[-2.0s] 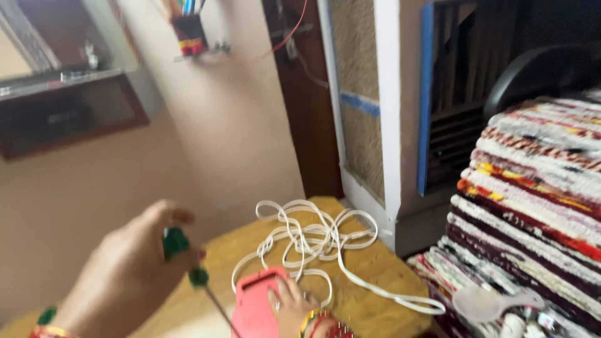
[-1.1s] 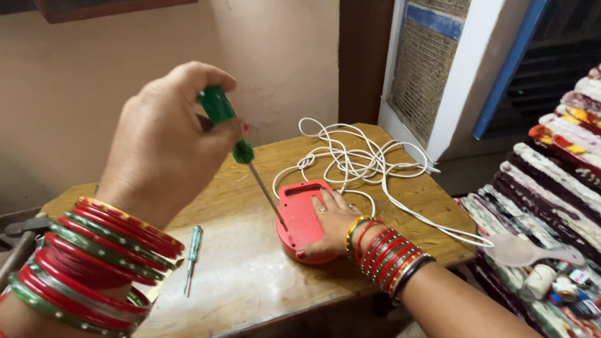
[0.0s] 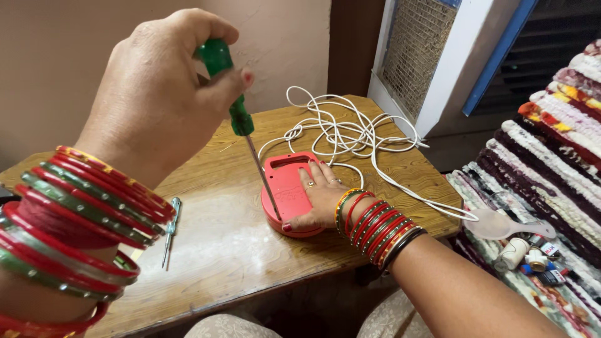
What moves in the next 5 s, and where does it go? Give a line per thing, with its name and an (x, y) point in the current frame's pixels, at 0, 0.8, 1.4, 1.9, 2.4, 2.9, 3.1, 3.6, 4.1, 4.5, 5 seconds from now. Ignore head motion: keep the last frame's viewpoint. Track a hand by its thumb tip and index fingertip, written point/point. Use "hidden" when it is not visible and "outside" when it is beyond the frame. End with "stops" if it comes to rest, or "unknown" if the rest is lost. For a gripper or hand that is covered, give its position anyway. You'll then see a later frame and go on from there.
large green-handled screwdriver: (242, 126) (261, 119) (260, 119) (265, 120) (272, 117) stops
left hand: (246, 81)/(221, 45) (272, 61)/(250, 31) (275, 73)/(242, 30) (276, 73)/(248, 45) (279, 79)/(271, 63) (271, 86)/(273, 62) (259, 86)/(257, 43) (278, 69)/(257, 43) (282, 73)/(252, 23) (271, 74)/(245, 18) (279, 88)/(243, 24)

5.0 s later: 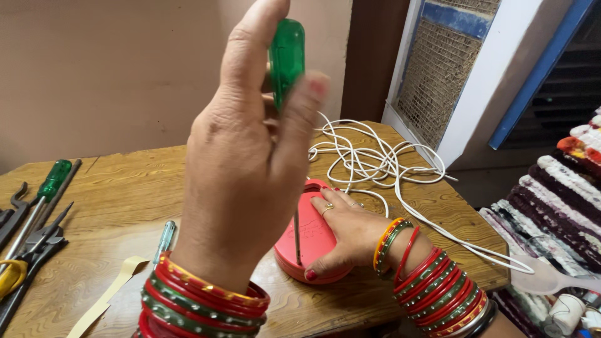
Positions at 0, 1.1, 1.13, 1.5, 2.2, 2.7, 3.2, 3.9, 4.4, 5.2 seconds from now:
large green-handled screwdriver: (292, 143) (168, 117) (170, 117) (185, 125) (217, 133) (226, 132) (256, 125) (255, 130) (256, 129) (266, 129)
red extension cord reel: (312, 232) (313, 240) (314, 240) stops
left hand: (307, 100)/(265, 9) (131, 69)/(58, 42) (132, 69)/(56, 34) (158, 76)/(70, 3) (205, 83)/(141, 9) (228, 78)/(160, 23) (257, 64)/(215, 11) (264, 64)/(218, 25) (259, 69)/(229, 21) (260, 63)/(237, 18)
right hand: (313, 277)/(320, 196) (299, 273)/(318, 199) (302, 276)/(317, 201) (324, 291)/(311, 206) (324, 292)/(309, 207) (324, 291)/(308, 207) (323, 293)/(308, 208) (312, 285)/(305, 209) unknown

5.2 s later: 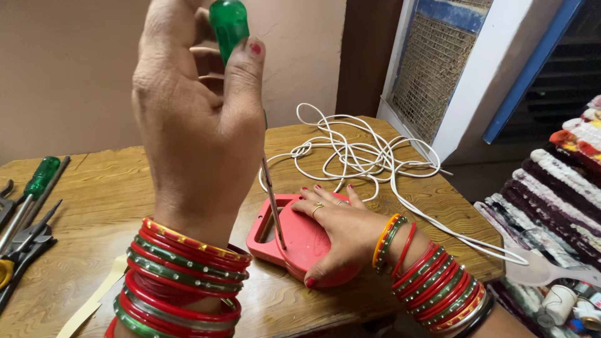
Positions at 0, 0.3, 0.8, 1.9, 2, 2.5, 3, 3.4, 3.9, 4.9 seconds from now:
large green-handled screwdriver: (255, 122) (260, 126) (261, 126) (256, 120) (255, 119) (257, 121) (257, 117) (250, 109) (267, 121) (246, 116)
left hand: (248, 52)/(221, 2) (276, 54)/outside (274, 64)/(226, 4) (260, 58)/(212, 9) (245, 66)/(206, 2) (282, 61)/(223, 0) (276, 61)/(226, 9) (248, 56)/(221, 20) (272, 46)/(245, 35) (242, 74)/(219, 17)

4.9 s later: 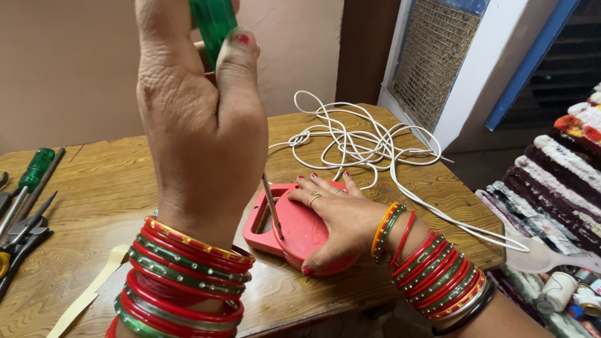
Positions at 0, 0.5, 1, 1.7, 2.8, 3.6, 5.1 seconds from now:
large green-handled screwdriver: (240, 99) (257, 105) (250, 103) (261, 104) (262, 101) (184, 84) (206, 94)
red extension cord reel: (305, 229) (306, 229) (306, 228) (306, 227) (308, 227) (318, 226) (318, 228)
left hand: (235, 54)/outside (249, 28)/(234, 4) (263, 39)/outside (241, 42)/outside (261, 36)/outside (147, 46)/outside (194, 28)/outside

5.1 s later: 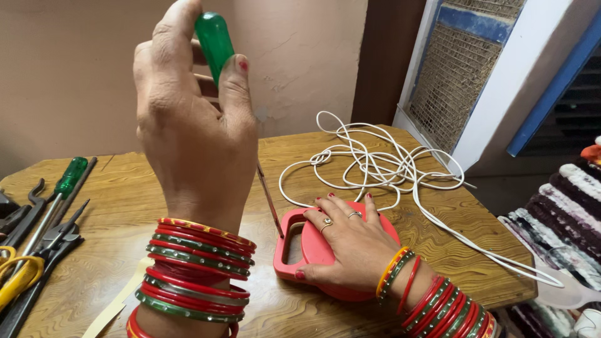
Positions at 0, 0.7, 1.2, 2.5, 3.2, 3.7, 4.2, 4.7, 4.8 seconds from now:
large green-handled screwdriver: (243, 125) (245, 126) (247, 123) (243, 122) (227, 100) (243, 117) (238, 115) (232, 115) (230, 115)
left hand: (236, 66)/(193, 13) (218, 63)/(197, 2) (216, 60)/(193, 5) (232, 59)/(205, 5) (188, 46)/outside (221, 49)/(204, 2) (216, 45)/(196, 1) (208, 34)/outside (204, 41)/outside
right hand: (304, 275)/(310, 209) (303, 275)/(309, 208) (302, 275)/(309, 208) (302, 274)/(307, 209) (303, 274)/(309, 208) (304, 277)/(309, 209) (312, 288)/(308, 208) (318, 293)/(303, 211) (316, 295)/(303, 211)

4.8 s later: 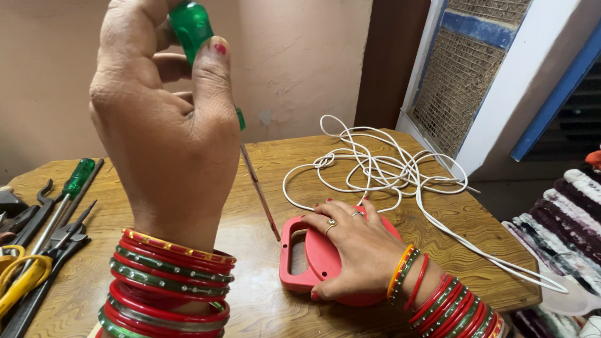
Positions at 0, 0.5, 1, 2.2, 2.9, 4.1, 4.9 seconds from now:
large green-handled screwdriver: (235, 120) (221, 123) (272, 218) (233, 241) stops
red extension cord reel: (341, 255) (339, 255) (340, 253) (344, 253) (330, 250) (331, 255) (325, 258)
small translucent tester screwdriver: hidden hidden hidden (180, 264) (180, 264) (180, 264) (202, 195)
left hand: (211, 49)/(180, 3) (233, 86)/(208, 46) (273, 223)/(278, 204) (306, 266)/(294, 224) (361, 306)/(318, 214) (163, 240)/(151, 240) (204, 202)/(210, 196)
right hand: (319, 298)/(306, 215) (329, 226)/(331, 193) (350, 236)/(355, 200) (377, 217)/(378, 218) (376, 200)/(370, 209) (348, 203)/(350, 193) (322, 300)/(319, 204)

